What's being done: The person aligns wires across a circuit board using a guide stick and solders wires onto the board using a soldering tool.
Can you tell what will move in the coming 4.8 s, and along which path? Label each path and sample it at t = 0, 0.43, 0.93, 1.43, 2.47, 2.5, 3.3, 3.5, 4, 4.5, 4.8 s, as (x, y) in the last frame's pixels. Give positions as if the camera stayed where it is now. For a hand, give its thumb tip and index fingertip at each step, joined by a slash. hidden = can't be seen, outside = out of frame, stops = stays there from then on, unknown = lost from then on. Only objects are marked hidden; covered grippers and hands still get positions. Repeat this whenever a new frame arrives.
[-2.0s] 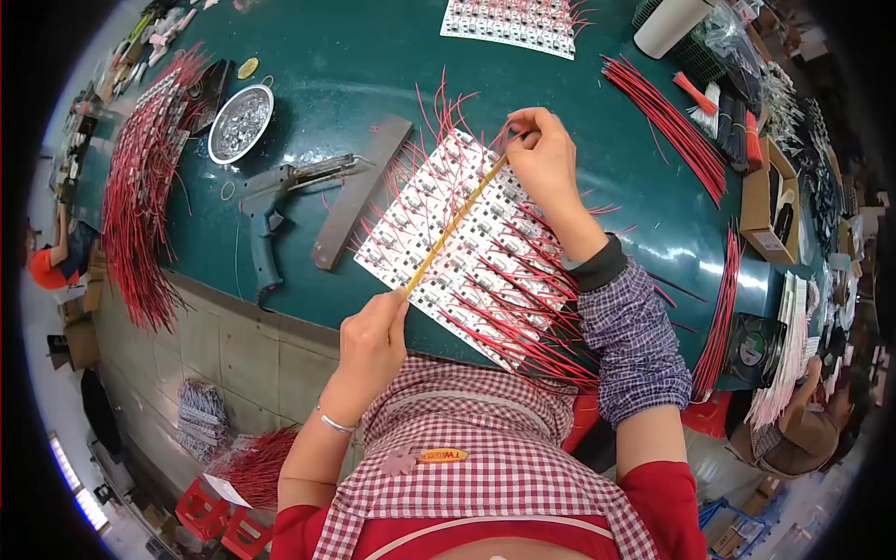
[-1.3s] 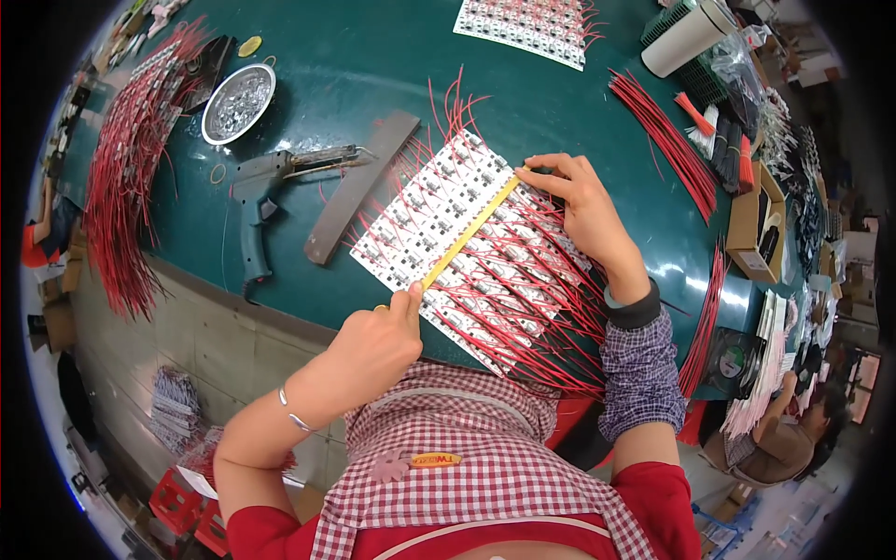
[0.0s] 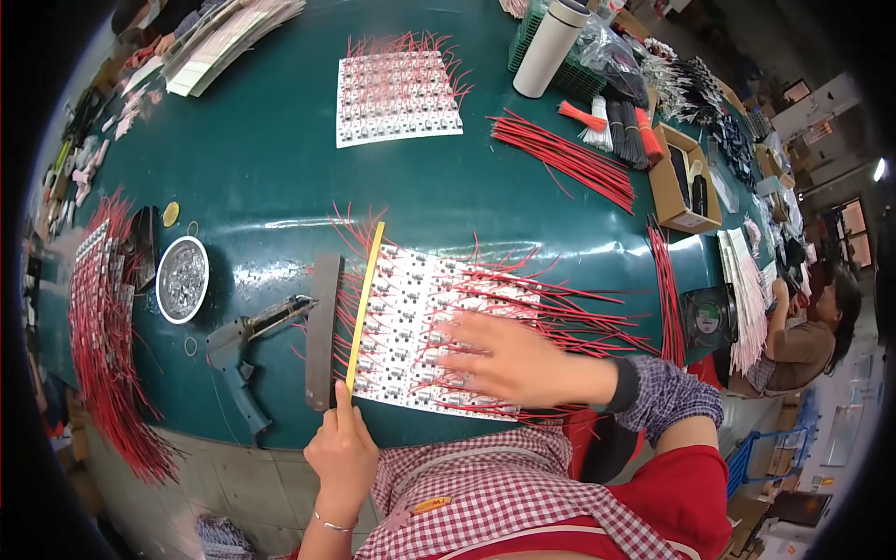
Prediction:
yellow guide stick: (363, 308) (381, 316) stops
teal soldering gun: (231, 350) (231, 350) (243, 331) (216, 363) (304, 345) (305, 346) (307, 343) (304, 347) (312, 353) (264, 396) (272, 398)
bunch of red wires: (568, 157) (598, 160) (599, 141) (591, 163) (565, 230) (570, 231) (586, 227) (599, 195) (656, 181) (595, 174) (607, 194)
left hand: (353, 415)/(335, 382) (343, 401)/(331, 374) (249, 375)/(226, 367) (263, 396)/(246, 375) (346, 396)/(313, 355) (346, 394)/(313, 355) (348, 384)/(318, 349) (343, 387)/(313, 352) (350, 391)/(314, 353) (323, 430)/(281, 384) (336, 430)/(296, 385)
right hand: (472, 379)/(441, 348) (550, 153)/(546, 133) (567, 123)/(558, 105) (503, 185)/(502, 179) (503, 221)/(506, 186) (506, 217)/(511, 179) (544, 198)/(538, 177) (570, 160)/(563, 145) (689, 128)/(686, 112) (541, 190)/(532, 176) (529, 214)/(530, 204)

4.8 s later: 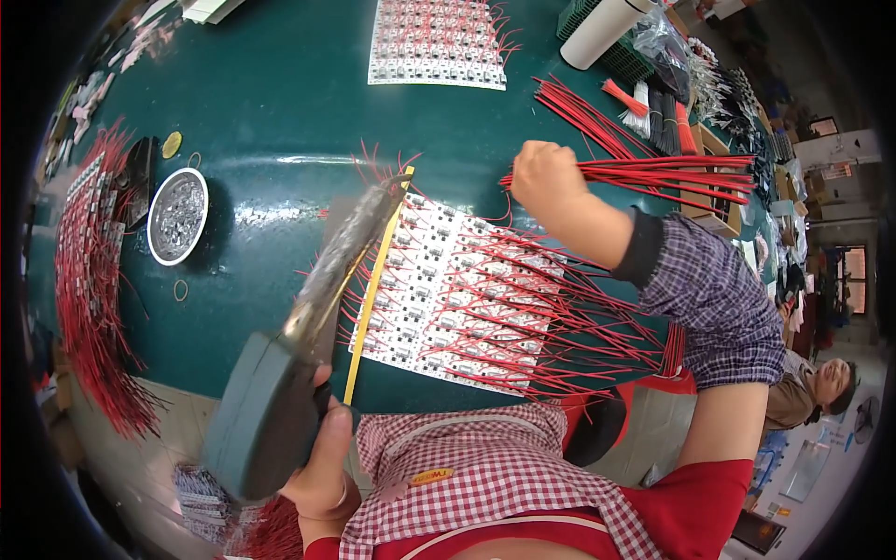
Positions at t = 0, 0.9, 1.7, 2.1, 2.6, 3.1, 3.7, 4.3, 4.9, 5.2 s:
teal soldering gun: (270, 395) (359, 320) (395, 311) (390, 315) (393, 310) (379, 321) (404, 320) (350, 339) (404, 316) (406, 320)
bunch of red wires: (623, 172) (558, 251) (555, 255) (556, 253) (555, 253) (555, 253) (552, 254) (562, 249) (552, 252) (551, 253)
left hand: (331, 411)/(287, 362) (387, 354)/(363, 316) (406, 340)/(400, 323) (403, 338)/(397, 325) (403, 335)/(394, 321) (394, 345)/(384, 322) (407, 350)/(400, 334) (372, 366)/(359, 333) (407, 344)/(403, 328) (410, 350)/(405, 336)
right hand: (536, 180)/(538, 170) (493, 242)/(475, 209) (486, 253)/(470, 225) (481, 251)/(473, 228) (482, 251)/(470, 226) (479, 246)/(470, 226) (478, 250)/(467, 226) (488, 248)/(479, 227) (479, 252)/(466, 226) (479, 253)/(468, 225)

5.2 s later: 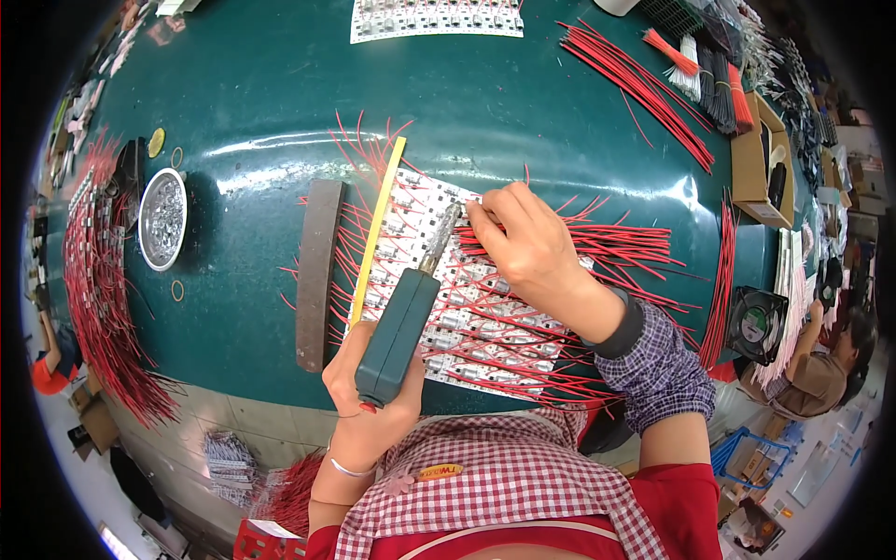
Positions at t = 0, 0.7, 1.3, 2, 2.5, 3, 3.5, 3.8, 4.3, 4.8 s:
teal soldering gun: (403, 319) (350, 338) (360, 336) (385, 332) (383, 336) (386, 342) (396, 344) (369, 361) (354, 362) (367, 362)
bunch of red wires: (580, 241) (600, 258) (584, 253) (578, 251) (578, 251) (576, 250) (573, 252) (574, 254) stops
left hand: (408, 353)/(400, 339) (380, 366)/(356, 334) (388, 360)/(371, 343) (397, 361)/(389, 346) (395, 364)/(387, 349) (399, 372)/(391, 354) (403, 370)/(396, 357) (391, 382)/(380, 366) (382, 382)/(365, 365) (387, 388)/(372, 369)
right hand: (493, 236)/(478, 205) (510, 253)/(482, 207) (497, 247)/(476, 218) (489, 251)/(469, 224) (486, 250)/(469, 225) (481, 251)/(468, 229) (485, 255)/(466, 226) (490, 254)/(466, 226) (490, 259)/(459, 220) (491, 271)/(468, 249)

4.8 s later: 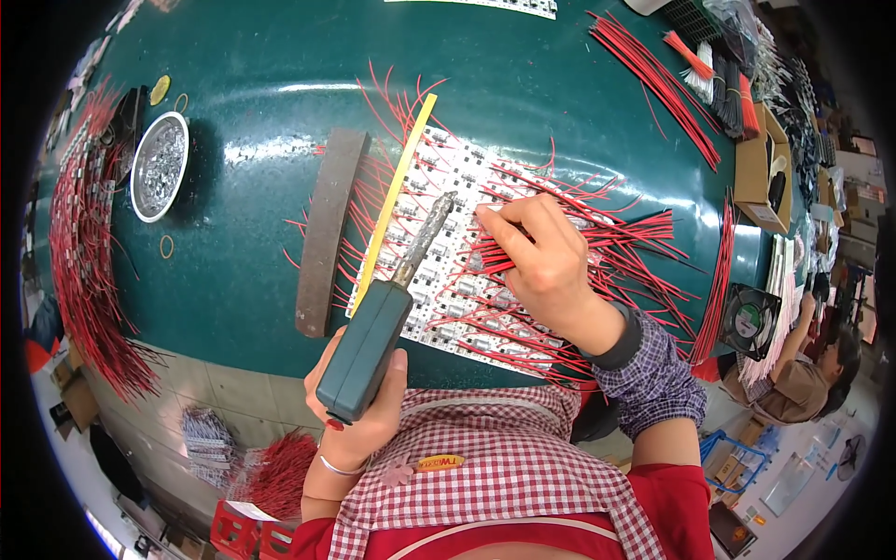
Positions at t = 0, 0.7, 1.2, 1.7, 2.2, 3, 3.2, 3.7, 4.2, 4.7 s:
teal soldering gun: (372, 329) (391, 325) (373, 338) (400, 337) (401, 337) (410, 336) (393, 342) (333, 342) (349, 344) (377, 351)
bunch of red wires: (592, 235) (586, 240) (585, 241) (581, 240) (579, 242) (579, 240) (579, 240) (603, 247) (581, 252) (578, 251)
left hand: (393, 358)/(378, 336) (398, 356)/(395, 341) (389, 365)/(382, 348) (404, 364)/(398, 351) (403, 367)/(398, 350) (410, 372)/(399, 352) (401, 368)/(394, 354) (377, 373)/(352, 332) (377, 371)/(356, 338) (390, 375)/(380, 355)
right hand: (508, 241)/(490, 215) (498, 242)/(488, 214) (496, 245)/(488, 215) (493, 248)/(483, 220) (491, 250)/(482, 220) (492, 250)/(477, 216) (493, 248)/(482, 218) (515, 265)/(497, 212) (506, 263)/(469, 218) (501, 269)/(474, 234)

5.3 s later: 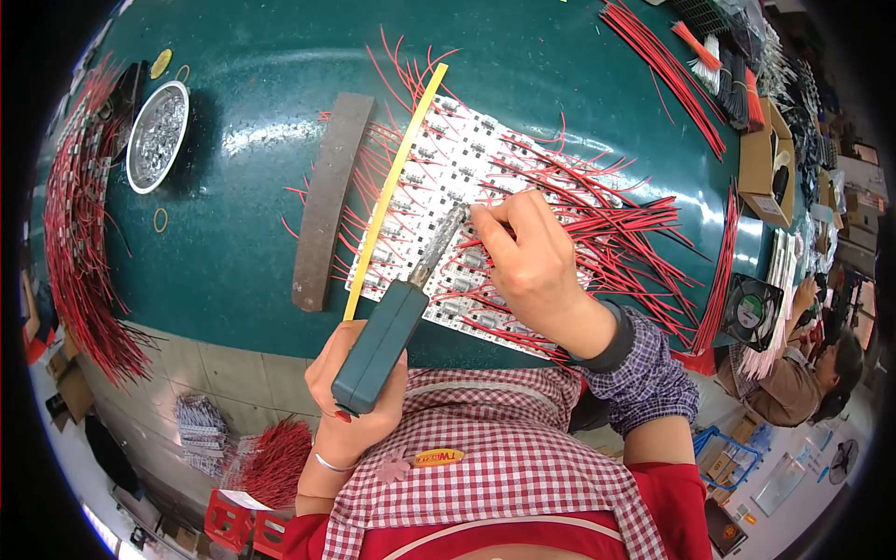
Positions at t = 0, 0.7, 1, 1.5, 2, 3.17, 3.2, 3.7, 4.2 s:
teal soldering gun: (388, 328) (389, 332) (403, 341) (396, 337) (352, 346) (374, 348) (376, 347) (377, 347) (379, 354)
bunch of red wires: (584, 230) (583, 229) (580, 229) (577, 230) (594, 231) (581, 250) stops
left hand: (393, 352)/(390, 338) (394, 361)/(389, 343) (403, 370)/(393, 350) (401, 365)/(391, 350) (384, 366)/(368, 346) (387, 372)/(381, 354) (388, 371)/(383, 354) (384, 374)/(380, 360) (385, 376)/(377, 359)
right hand: (501, 241)/(479, 207) (490, 246)/(481, 213) (488, 247)/(482, 211) (489, 247)/(482, 211) (500, 249)/(488, 208) (491, 259)/(468, 231) stops

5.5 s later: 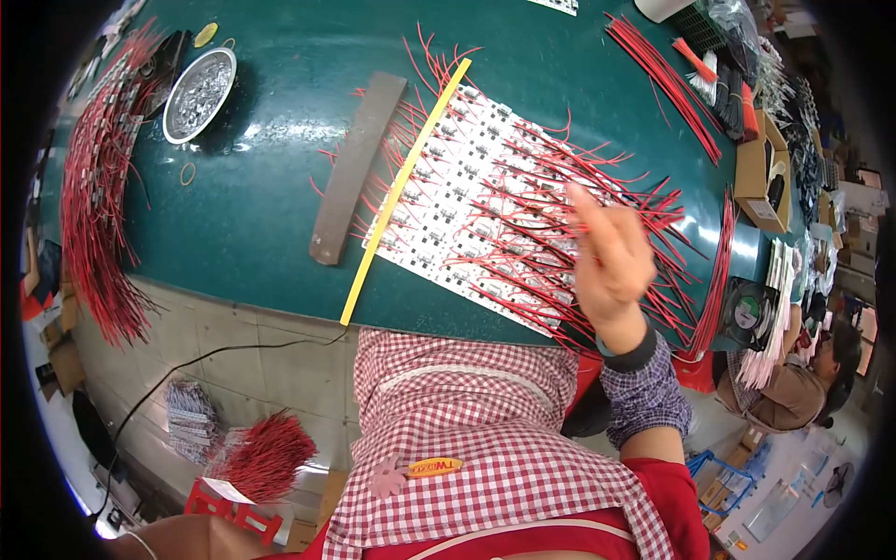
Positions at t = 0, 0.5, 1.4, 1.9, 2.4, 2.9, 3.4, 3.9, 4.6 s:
teal soldering gun: hidden (293, 329) (371, 336) (380, 334) (370, 344) (384, 344) (365, 354) (355, 356) (370, 357)
bunch of red wires: (637, 224) (585, 262) (582, 261) (580, 260) (579, 261) (575, 261) (575, 264) (574, 270) (573, 278)
left hand: (85, 440)/(76, 436) (333, 353)/(307, 315) (381, 356)/(376, 335) (380, 357)/(378, 344) (378, 363)/(377, 345) (385, 363)/(375, 347) (378, 368)/(377, 350) (371, 373)/(364, 355) (378, 375)/(375, 354)
right hand: (575, 226)/(569, 185) (499, 248)/(475, 214) (495, 251)/(474, 224) (482, 257)/(473, 225) (481, 257)/(472, 229) (477, 260)/(469, 229) (479, 259)/(470, 230) (491, 253)/(459, 218) (474, 262)/(459, 249)

